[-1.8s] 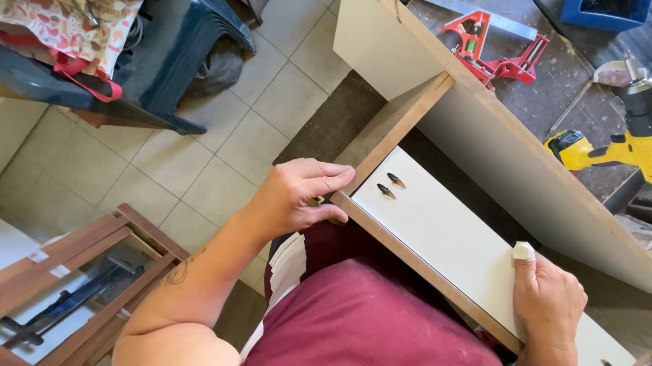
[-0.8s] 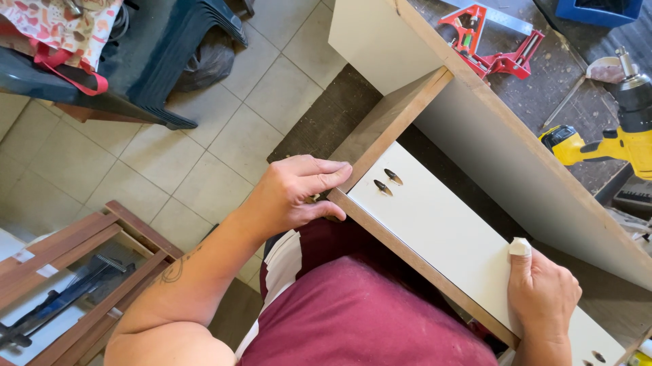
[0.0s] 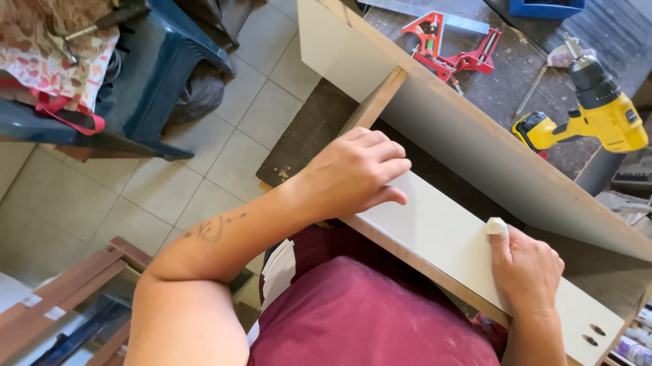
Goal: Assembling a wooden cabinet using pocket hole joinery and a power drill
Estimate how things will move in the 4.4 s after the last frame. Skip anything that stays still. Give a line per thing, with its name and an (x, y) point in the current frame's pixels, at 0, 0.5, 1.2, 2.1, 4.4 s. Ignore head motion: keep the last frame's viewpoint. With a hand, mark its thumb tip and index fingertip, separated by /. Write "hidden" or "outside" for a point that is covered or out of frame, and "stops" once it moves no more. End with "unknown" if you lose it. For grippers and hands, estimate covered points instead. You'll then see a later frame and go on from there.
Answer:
white board with pocket holes: (469, 247) (472, 251) (443, 243) (467, 252) outside
left hand: (406, 201)/(401, 170) (434, 193)/(397, 181) (411, 185)/(378, 169) (435, 194)/(404, 180) outside
right hand: (497, 223)/(505, 257) (491, 223)/(500, 252) outside (441, 220)/(454, 211) unknown

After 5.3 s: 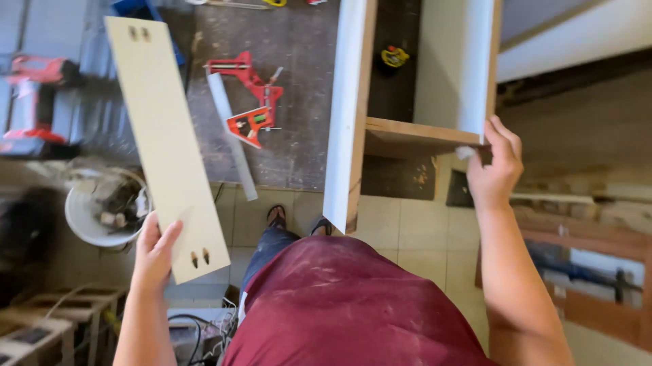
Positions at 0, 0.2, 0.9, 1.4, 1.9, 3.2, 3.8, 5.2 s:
white board with pocket holes: (166, 147) (144, 114) (150, 45) (368, 15) (473, 17) (201, 108) (222, 142) (406, 31)
wooden cabinet frame with white panels: (418, 56) (417, 61) (414, 66) (432, 61) (436, 71) (405, 77) (394, 86) (421, 75)
left hand: (176, 224)/(174, 216) (162, 199)/(160, 191) (168, 140)/(165, 128) (347, 70)/(346, 48) (464, 22)/(452, 20) (212, 160)/(216, 166) (211, 148)/(209, 151) (390, 31)/(385, 35)
right hand: (482, 147)/(487, 125) (487, 148)/(483, 126) (476, 145)/(483, 126) (498, 138)/(492, 122) (466, 156)/(488, 130) (459, 148)/(485, 133) (481, 154)/(485, 139) (491, 140)/(482, 128)

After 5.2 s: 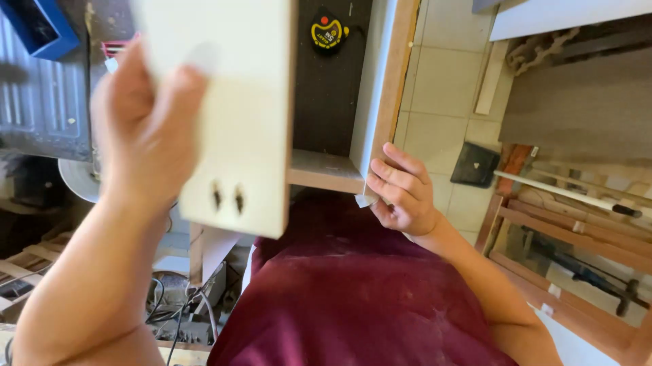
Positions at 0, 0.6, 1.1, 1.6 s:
white board with pocket holes: (224, 61) (345, 38) (357, 18) (348, 45)
wooden cabinet frame with white panels: (331, 81) (287, 52) (289, 41) (289, 41)
left hand: (185, 70)/(187, 72) (319, 34)/(288, 66) (329, 44)/(302, 76) (329, 51)/(307, 80)
right hand: (375, 197)/(369, 179) (390, 220)/(372, 181) (406, 130)/(396, 129) outside

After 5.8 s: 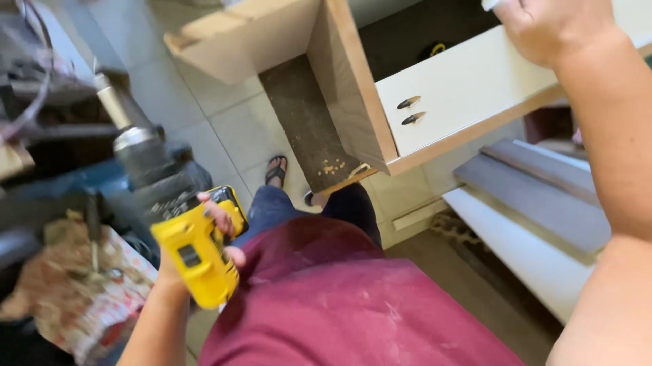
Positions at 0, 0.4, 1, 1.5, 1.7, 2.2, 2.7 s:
white board with pocket holes: hidden (546, 47) (535, 41) (491, 19) (468, 30) (458, 47) (473, 61)
yellow cordless drill: (183, 224) (291, 260) (355, 284) (461, 270) (478, 278) (473, 268) (440, 278)
left hand: (245, 265)/(209, 205) (326, 262)/(291, 227) (402, 281)/(350, 256) (504, 235)/(459, 242) (520, 246)/(470, 249) (510, 229)/(472, 250) (437, 281)/(445, 263)

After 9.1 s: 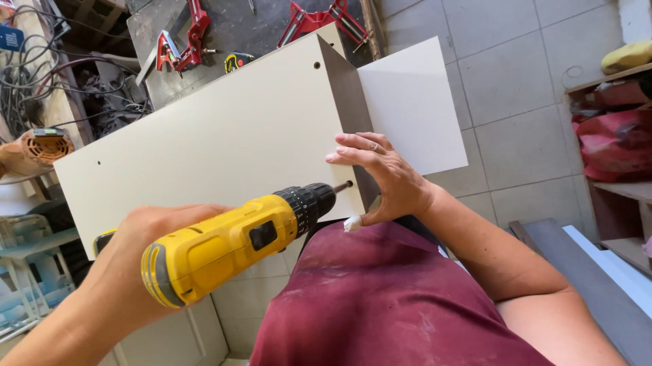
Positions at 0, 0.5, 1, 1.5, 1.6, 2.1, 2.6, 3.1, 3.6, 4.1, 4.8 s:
wooden cabinet frame with white panels: (234, 153) (252, 186) (246, 167) (235, 157) (235, 154) (236, 156) (236, 150) (229, 157) (216, 162) stops
yellow cordless drill: (239, 236) (299, 185) (264, 194) (264, 201) (264, 202) (255, 200) (243, 207) (221, 205) (199, 44) (196, 35) (207, 19)
left hand: (217, 261)/(248, 237) (232, 206)/(242, 202) (219, 220)/(218, 217) (216, 225)/(228, 215) (228, 225)/(226, 213) (219, 224)/(222, 216) (210, 232)/(201, 226) (185, 223)/(174, 218) (186, 95)/(187, 72) (179, 81)/(175, 59) (172, 52)/(196, 40)
right hand: (346, 232)/(338, 158) (357, 222)/(358, 181) (348, 228)/(333, 169) (340, 229)/(329, 162) (338, 227)/(329, 161) (339, 228)/(329, 161) (340, 229)/(329, 164) (353, 237)/(328, 160) (307, 111)/(309, 32) (310, 110)/(300, 60) (312, 109)/(301, 46)

